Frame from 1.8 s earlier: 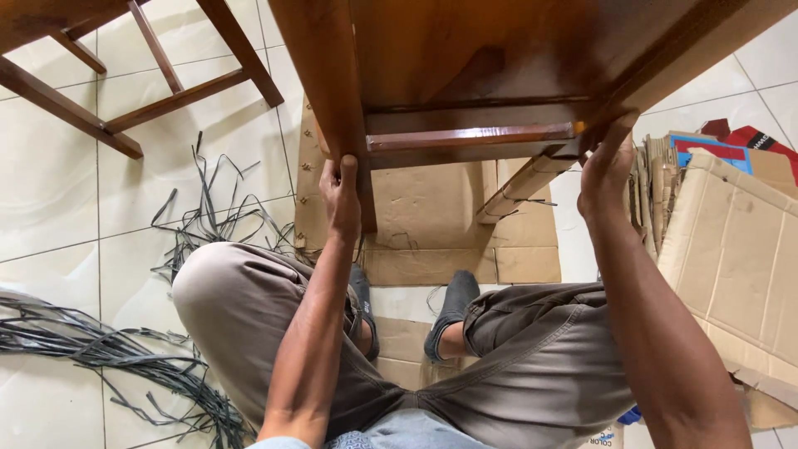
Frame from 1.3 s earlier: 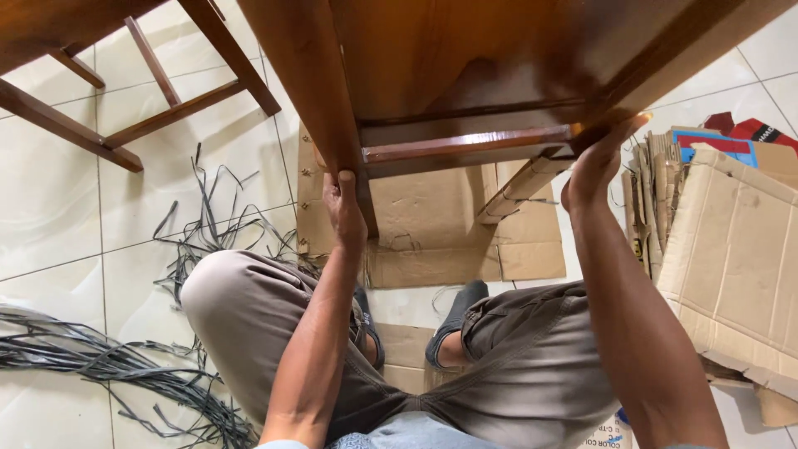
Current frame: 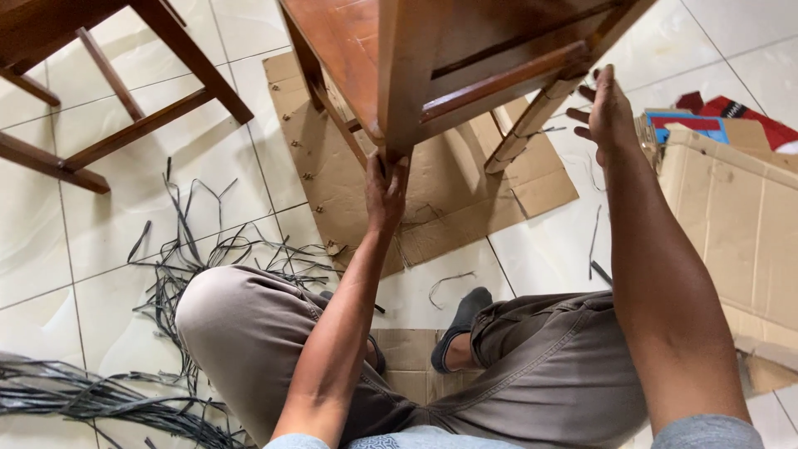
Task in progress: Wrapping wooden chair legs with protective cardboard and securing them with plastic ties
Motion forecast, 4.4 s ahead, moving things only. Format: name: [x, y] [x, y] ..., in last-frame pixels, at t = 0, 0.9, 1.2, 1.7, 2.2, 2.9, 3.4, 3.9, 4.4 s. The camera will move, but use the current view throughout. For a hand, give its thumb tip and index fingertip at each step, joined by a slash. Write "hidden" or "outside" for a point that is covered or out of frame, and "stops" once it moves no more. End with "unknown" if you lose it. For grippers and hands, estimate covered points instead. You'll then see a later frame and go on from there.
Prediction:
large flat cardboard sheet: [736, 237] [736, 237] [736, 237] [781, 260] outside stops
bundle of folded cardboard strips: [651, 143] [651, 143] [651, 143] [651, 143] [742, 187] [687, 207] [630, 245] [601, 223] [601, 223]
folded cardboard strip: hidden hidden hidden hidden hidden [661, 210] [611, 247] [612, 254] [668, 258]
left hand: [401, 163]/[395, 156] [530, 283]/[526, 274] [492, 304]/[486, 294] [512, 326]/[511, 304] [525, 336]/[522, 307] [522, 329]/[522, 316] [509, 330]/[509, 314] [503, 320]/[502, 310] [515, 301]/[515, 295]
right hand: [613, 69]/[593, 71] [735, 300]/[732, 297] [654, 292]/[650, 293] [639, 297]/[658, 298] [672, 276]/[685, 269] [630, 272]/[627, 260] [564, 307]/[559, 305] [574, 303]/[580, 304] [607, 305]/[601, 306]

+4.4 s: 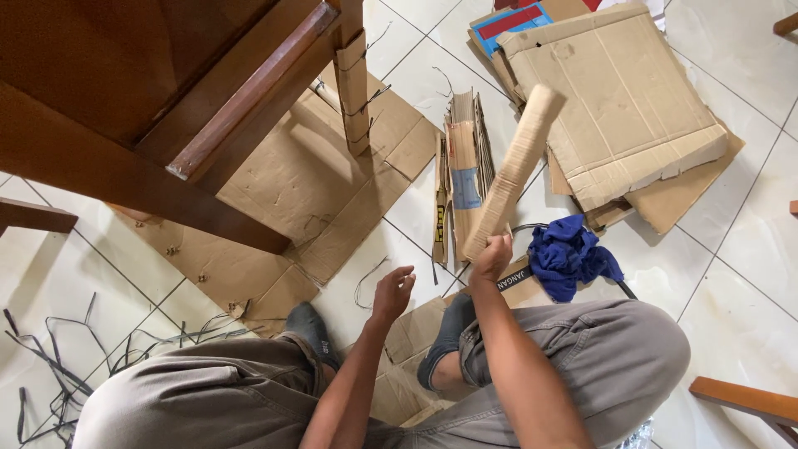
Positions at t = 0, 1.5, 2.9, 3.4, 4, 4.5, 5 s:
folded cardboard strip: [512, 172] [208, 234] [202, 227] [200, 223] [208, 219] [213, 213] [201, 218]
left hand: [413, 277]/[413, 270] [250, 251]/[210, 236] [228, 222]/[167, 200] [226, 216]/[194, 198] [226, 224]/[177, 203] [236, 221]/[216, 196] [189, 208]/[189, 186]
right hand: [487, 239]/[484, 242] [250, 250]/[242, 232] [202, 228]/[205, 196] [167, 243]/[183, 198] [201, 234]/[209, 203] [197, 235]/[197, 207] [176, 237]/[190, 191]

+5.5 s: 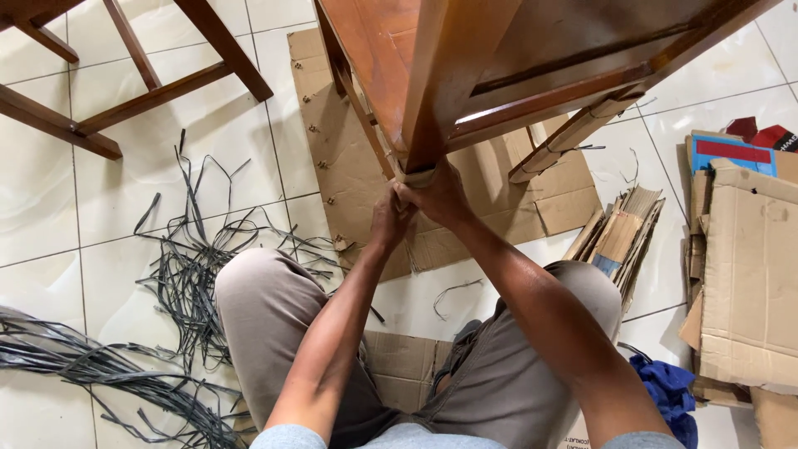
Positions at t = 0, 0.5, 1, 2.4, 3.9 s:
left hand: [415, 205]/[401, 195] [415, 192]/[408, 167] [415, 195]/[404, 158] [360, 282]/[345, 265] [306, 267]/[302, 263]
right hand: [396, 193]/[419, 161] [391, 183]/[419, 155] [385, 185]/[420, 158] [404, 276]/[412, 271] [386, 296]/[390, 285]

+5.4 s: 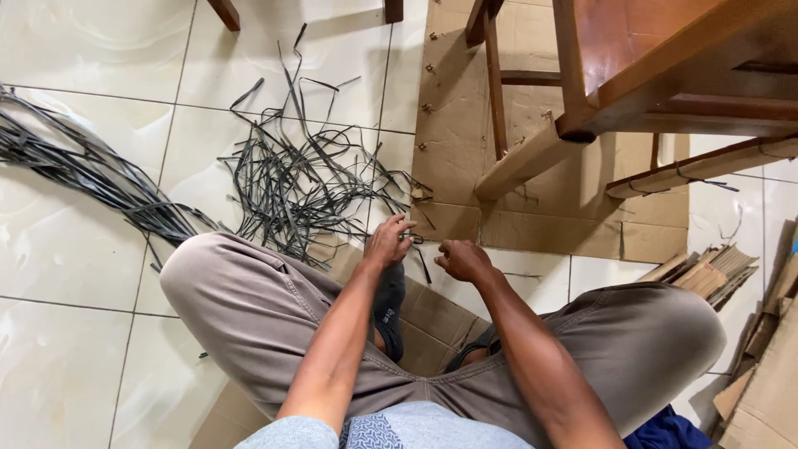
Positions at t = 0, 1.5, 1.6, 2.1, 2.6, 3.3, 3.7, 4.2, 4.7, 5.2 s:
short black plastic tie: hidden hidden hidden hidden [412, 199] [420, 172] [370, 158] hidden hidden hidden
left hand: [410, 241]/[415, 226] [404, 232]/[408, 223] [407, 235]/[413, 219] [406, 225]/[409, 218] [403, 193]/[397, 186] [430, 184]/[428, 178] [356, 146]/[352, 149] [356, 175]/[353, 176] [366, 204]/[365, 196] [361, 187]/[365, 183]
right hand: [440, 261]/[442, 252] [438, 265]/[440, 257] [435, 266]/[437, 258] [437, 262]/[437, 257] [438, 225]/[438, 221] [428, 201]/[423, 194] [432, 211]/[431, 217] [431, 252]/[432, 258] [437, 278]/[440, 276] [426, 282]/[430, 281]

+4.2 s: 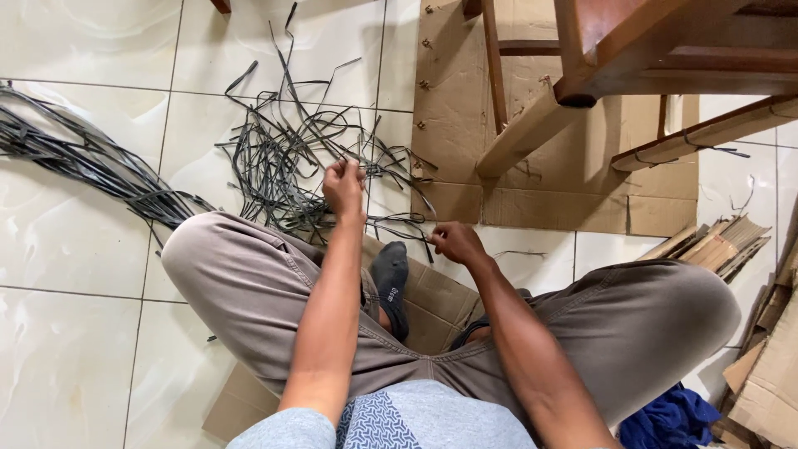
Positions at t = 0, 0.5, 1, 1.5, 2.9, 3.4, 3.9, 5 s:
folded cardboard strip: [525, 135] [525, 135] [525, 135] [525, 135] [551, 115] [550, 118] [549, 122] [543, 127]
black plastic tie: hidden [360, 172] [366, 163] [375, 129] [618, 131] [588, 118] [555, 128] [531, 132]
left hand: [353, 162]/[350, 163] [365, 192]/[364, 183] [359, 174]/[362, 170] [376, 135]/[375, 135] [579, 123]/[564, 78] [578, 127]/[563, 100] [560, 130]/[543, 107] [528, 145]/[530, 143]
right hand: [432, 239]/[433, 245] [439, 264]/[442, 262] [427, 269]/[432, 268] [425, 243]/[427, 245] [627, 130]/[621, 124] [591, 107]/[589, 104] [560, 133]/[561, 106] [530, 128]/[555, 112]

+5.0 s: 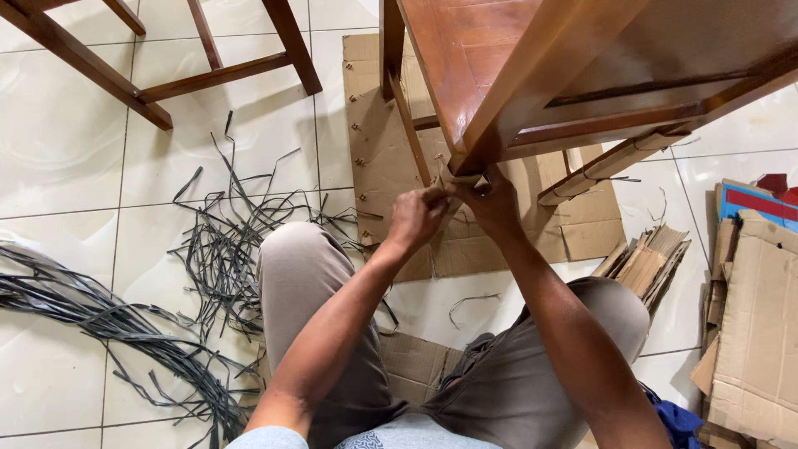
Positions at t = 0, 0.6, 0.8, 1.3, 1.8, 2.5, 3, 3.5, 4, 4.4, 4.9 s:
black plastic tie: [451, 191] [470, 194] [468, 198] [458, 215] [454, 204] [448, 195] stops
left hand: [451, 202]/[453, 200] [457, 199]/[461, 202] [459, 198]/[458, 204] [460, 205]/[459, 211] [457, 215]/[458, 210] [449, 217]/[456, 216] [445, 203]/[448, 193] [444, 196]/[443, 191] [445, 201]/[444, 198] stops
right hand: [449, 188]/[468, 171] [484, 200]/[481, 193] [476, 213]/[471, 210] [450, 233]/[446, 237] [454, 199]/[458, 202] [447, 197]/[455, 204] [455, 201]/[460, 205] [458, 218]/[452, 215] [467, 216]/[461, 212] [463, 223]/[454, 219] [457, 215]/[457, 203]

